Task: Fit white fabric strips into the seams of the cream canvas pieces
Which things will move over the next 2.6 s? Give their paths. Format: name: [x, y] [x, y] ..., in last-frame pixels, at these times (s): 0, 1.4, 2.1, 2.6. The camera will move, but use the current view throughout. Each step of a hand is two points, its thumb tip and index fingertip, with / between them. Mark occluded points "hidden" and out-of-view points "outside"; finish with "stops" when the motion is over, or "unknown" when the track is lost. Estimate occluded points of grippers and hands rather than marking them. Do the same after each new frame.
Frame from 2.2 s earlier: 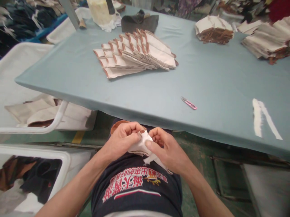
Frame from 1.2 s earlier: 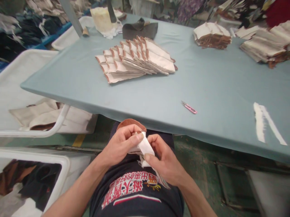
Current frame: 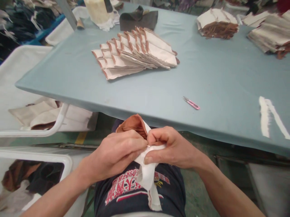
cream canvas piece with brown lining: [145, 154] [145, 159] [146, 160] [142, 165]
left hand: [140, 149]/[148, 152] [152, 152]/[134, 151] [146, 139]/[124, 154] [145, 163]/[121, 170]
right hand: [138, 165]/[158, 153] [149, 152]/[158, 164] [147, 153]/[150, 162] [141, 201]/[159, 172]

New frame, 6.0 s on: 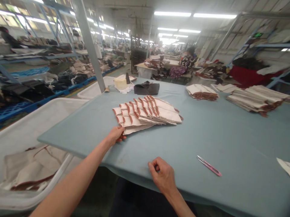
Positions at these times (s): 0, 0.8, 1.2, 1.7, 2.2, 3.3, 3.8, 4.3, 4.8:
cream canvas piece with brown lining: [137, 128] [126, 176] outside outside outside outside outside outside outside
left hand: [127, 123]/[126, 124] [145, 201]/outside outside outside outside outside outside outside outside
right hand: [151, 162]/[154, 170] [149, 205]/[152, 184] outside outside outside outside outside outside outside

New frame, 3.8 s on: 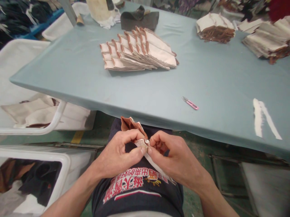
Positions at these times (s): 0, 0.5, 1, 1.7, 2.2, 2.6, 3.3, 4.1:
cream canvas piece with brown lining: [143, 145] [142, 144] [145, 143] [146, 141] [153, 157] [150, 156] [147, 156] [145, 159]
left hand: [146, 146]/[143, 153] [143, 141]/[142, 150] [143, 142]/[143, 149] [144, 142]/[145, 151] [144, 143]/[144, 155] [141, 144]/[141, 155] [137, 147]/[136, 156] [137, 147]/[138, 157]
right hand: [149, 147]/[151, 153] [146, 144]/[148, 149] [149, 140]/[152, 146] [153, 146]/[153, 151] [152, 142]/[150, 142] [149, 141]/[147, 147] [151, 140]/[152, 148] [148, 145]/[148, 150]

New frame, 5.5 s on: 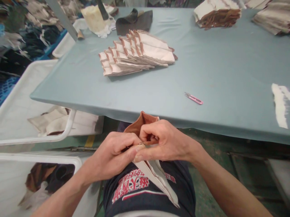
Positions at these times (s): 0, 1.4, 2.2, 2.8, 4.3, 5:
cream canvas piece with brown lining: [149, 158] [131, 164] [148, 160] [145, 159] [135, 160] [130, 163]
left hand: [141, 145]/[134, 158] [120, 158]/[134, 159] [141, 148]/[139, 160] [151, 151]/[133, 150] [147, 140]/[127, 141] [140, 134]/[123, 149]
right hand: [130, 161]/[152, 148] [129, 145]/[144, 159] [150, 154]/[160, 167] [143, 154]/[157, 164] [143, 130]/[148, 141] [134, 143]/[147, 142]

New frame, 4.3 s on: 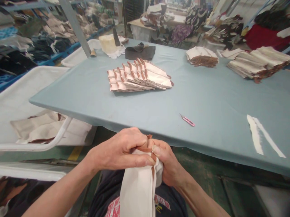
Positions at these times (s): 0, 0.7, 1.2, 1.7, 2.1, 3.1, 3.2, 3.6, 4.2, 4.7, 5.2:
cream canvas piece with brown lining: [141, 178] [139, 180] [137, 165] [119, 172] [158, 193] [153, 177] [152, 177] [147, 176] [141, 175] [136, 173] [141, 175]
left hand: [153, 158]/[135, 157] [149, 152]/[132, 165] unknown
right hand: [151, 148]/[152, 159] [143, 161]/[152, 160] [169, 171]/[147, 153] [152, 159]/[160, 170] [188, 173]/[193, 169] [161, 159]/[166, 156] [160, 158]/[164, 157] [156, 155]/[160, 158] [150, 148]/[152, 154] [148, 151]/[147, 156] [149, 152]/[152, 156]

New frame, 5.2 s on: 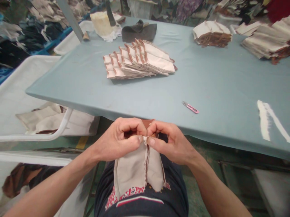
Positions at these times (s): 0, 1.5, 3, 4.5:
cream canvas piece with brown lining: [139, 161] [135, 154] [155, 155] [142, 168]
left hand: [141, 139]/[139, 143] [134, 144]/[134, 149] [145, 141]/[148, 146] [147, 173]/[138, 148]
right hand: [148, 139]/[151, 143] [147, 143]/[146, 149] [155, 147]/[167, 149] [156, 154]/[159, 167]

